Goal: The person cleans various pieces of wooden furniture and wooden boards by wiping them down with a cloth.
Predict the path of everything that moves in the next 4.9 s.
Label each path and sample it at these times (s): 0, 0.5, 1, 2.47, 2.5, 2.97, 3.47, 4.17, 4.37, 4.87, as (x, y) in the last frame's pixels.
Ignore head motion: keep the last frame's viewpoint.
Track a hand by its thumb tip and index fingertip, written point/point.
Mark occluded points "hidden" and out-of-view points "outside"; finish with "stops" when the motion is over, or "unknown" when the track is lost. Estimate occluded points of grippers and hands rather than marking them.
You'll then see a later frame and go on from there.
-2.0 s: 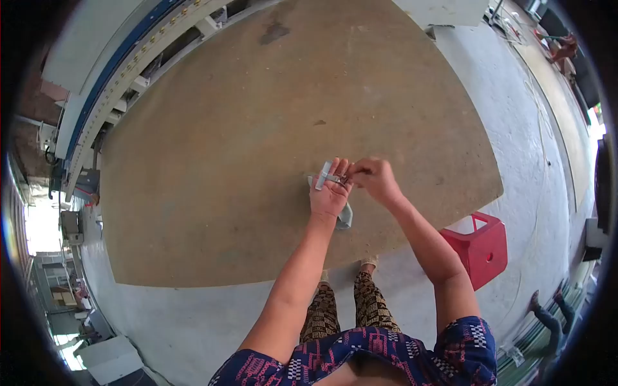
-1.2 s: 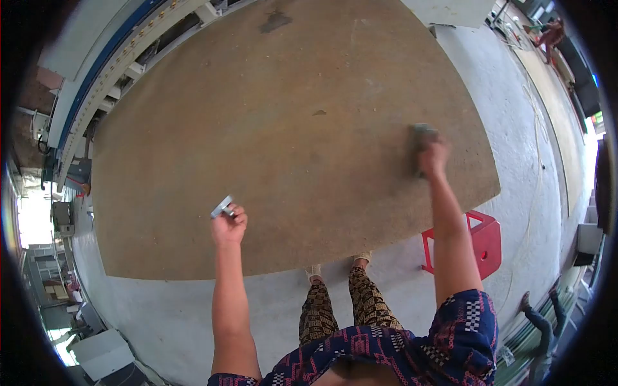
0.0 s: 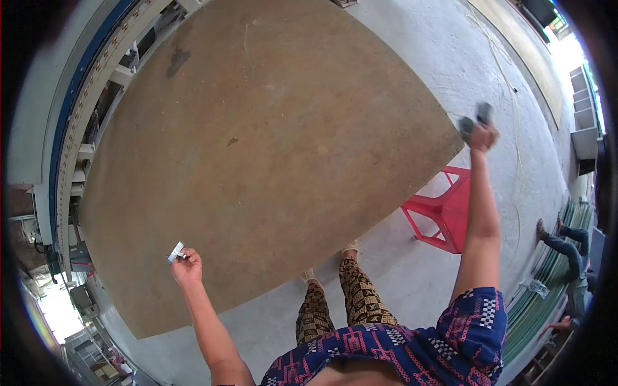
grey-blue cloth: (476, 124) (369, 112) (423, 130) (264, 165) (264, 163) (195, 250) (182, 274) (182, 325) (176, 273) (253, 156)
metal T-shaped ruler gauge: (178, 253) (174, 250) (173, 263) (160, 336) (160, 336) (166, 350) (158, 355) (163, 356) (166, 356) (150, 339)
left hand: (176, 251)/(179, 250) (171, 249)/(175, 247) (170, 264)/(174, 262) (158, 336)/(158, 334) (158, 337)/(159, 334) (164, 349)/(165, 347) (158, 355)/(158, 353) (163, 356)/(162, 354) (165, 356)/(165, 353) (149, 340)/(149, 336)
right hand: (477, 125)/(479, 121) (370, 124)/(361, 115) (420, 117)/(428, 106) (264, 184)/(278, 155) (262, 181)/(278, 152) (213, 265)/(207, 258) (201, 281)/(197, 274) (192, 319)/(184, 317) (191, 275)/(184, 267) (259, 156)/(265, 139)

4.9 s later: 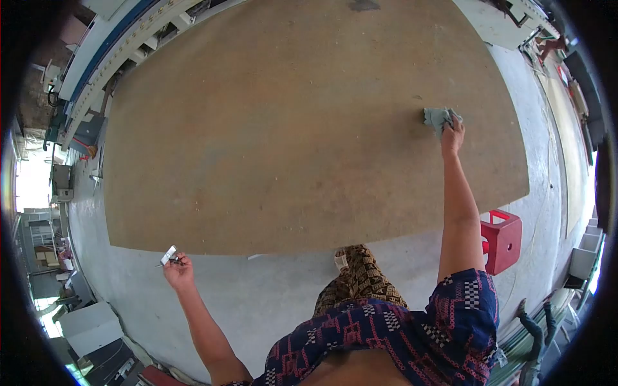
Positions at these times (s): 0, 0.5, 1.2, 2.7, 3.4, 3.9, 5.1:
grey-blue cloth: (438, 119) (374, 93) (421, 67) (343, 40) (401, 75) (264, 205) (445, 147)
metal T-shaped ruler gauge: (169, 256) (169, 240) (164, 226) (177, 259) (171, 225) (211, 166) (388, 161)
left hand: (165, 256)/(171, 250) (165, 241)/(172, 233) (160, 227)/(167, 221) (172, 260)/(177, 255) (169, 223)/(174, 221) (220, 163)/(226, 167) (387, 188)/(377, 181)
right hand: (443, 122)/(449, 114) (371, 111)/(373, 102) (420, 73)/(424, 69) (337, 56)/(341, 49) (403, 84)/(404, 78) (279, 227)/(275, 220) (438, 167)/(444, 154)

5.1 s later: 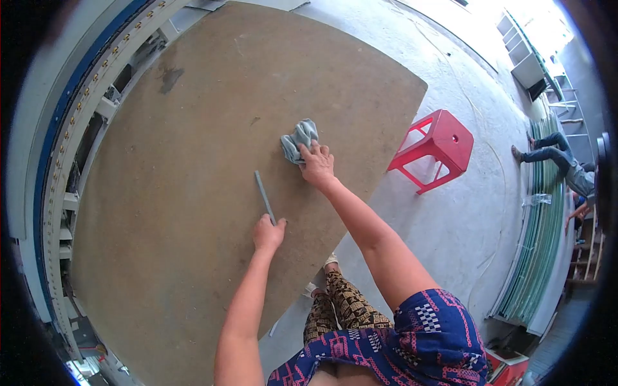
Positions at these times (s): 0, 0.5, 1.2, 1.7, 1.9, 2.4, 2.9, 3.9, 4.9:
grey-blue cloth: (299, 141) (422, 172) (188, 256) outside (206, 382) (228, 310) (202, 373) outside (154, 339)
left hand: (283, 221)/(272, 223) (279, 246)/(256, 227) (212, 372)/(201, 367) outside outside outside outside outside outside
right hand: (309, 162)/(303, 147) (418, 183)/(418, 177) (203, 263)/(194, 250) outside (220, 379)/(211, 376) (244, 327)/(233, 319) (215, 374)/(201, 362) outside (167, 349)/(160, 342)

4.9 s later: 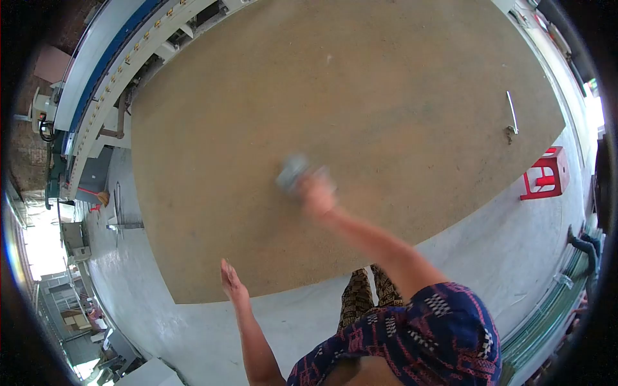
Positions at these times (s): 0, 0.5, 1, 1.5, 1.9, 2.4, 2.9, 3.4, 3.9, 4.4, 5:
grey-blue cloth: (297, 175) (334, 133) (340, 104) (349, 55) (449, 58) (230, 151) (448, 37) (376, 13) (207, 134) (378, 41) (200, 250)
left hand: (229, 267)/(223, 260) (273, 196)/(248, 187) (317, 208)/(273, 188) (327, 173)/(288, 144) (336, 164)/(294, 135) (334, 162)/(297, 137) (336, 164)/(295, 138) (335, 165)/(294, 139) (330, 166)/(296, 141) (333, 162)/(294, 135) (322, 255)/(309, 228)
right hand: (311, 198)/(303, 184) (361, 140)/(352, 132) (350, 127)/(346, 118) (372, 65)/(365, 59) (442, 62)/(448, 59) (246, 138)/(234, 137) (447, 42)/(450, 42) (368, 25)/(369, 25) (229, 129)/(218, 126) (379, 57)/(375, 44) (212, 240)/(200, 238)

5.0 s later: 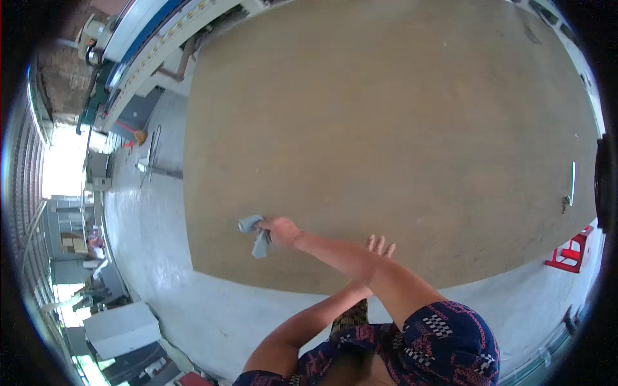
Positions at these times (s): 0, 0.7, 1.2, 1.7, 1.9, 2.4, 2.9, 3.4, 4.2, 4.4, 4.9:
grey-blue cloth: (256, 233) (386, 159) (245, 279) (437, 224) (296, 261) (361, 269) (315, 288) (323, 280) (175, 262) (187, 205) (306, 167)
left hand: (392, 272)/(390, 243) (268, 314)/(251, 298) (241, 315)/(224, 309) (270, 322)/(253, 312) (278, 323)/(266, 312) (265, 335)/(250, 330) (293, 321)/(281, 306) (321, 283)/(318, 266) (183, 258)/(178, 255) (194, 216)/(185, 207) (293, 170)/(297, 158)
right hand: (274, 225)/(259, 218) (383, 177)/(387, 170) (265, 285)/(252, 275) (425, 242)/(433, 228) (306, 281)/(300, 273) (374, 288)/(373, 275) (324, 306)/(319, 301) (344, 288)/(345, 271) (361, 276)/(373, 264) stops

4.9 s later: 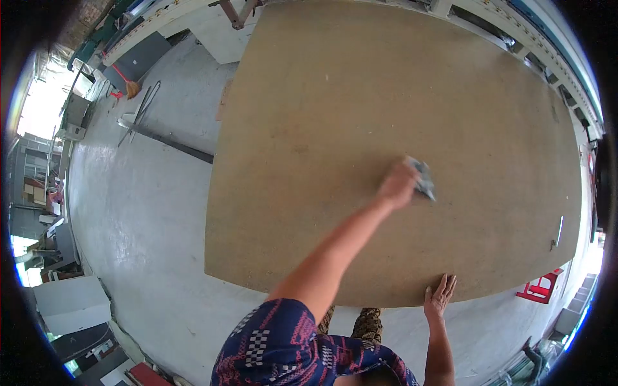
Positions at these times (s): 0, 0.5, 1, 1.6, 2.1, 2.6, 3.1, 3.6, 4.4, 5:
grey-blue cloth: (422, 179) (180, 199) (398, 214) (212, 224) (251, 253) (286, 216) (467, 175) (473, 141) (452, 88) (225, 142)
left hand: (409, 179)/(409, 167) (186, 194)/(182, 189) (389, 220)/(390, 207) (214, 236)/(203, 224) (246, 265)/(241, 252) (274, 211)/(280, 209) (364, 188)/(342, 158) (346, 210)/(321, 164) stops

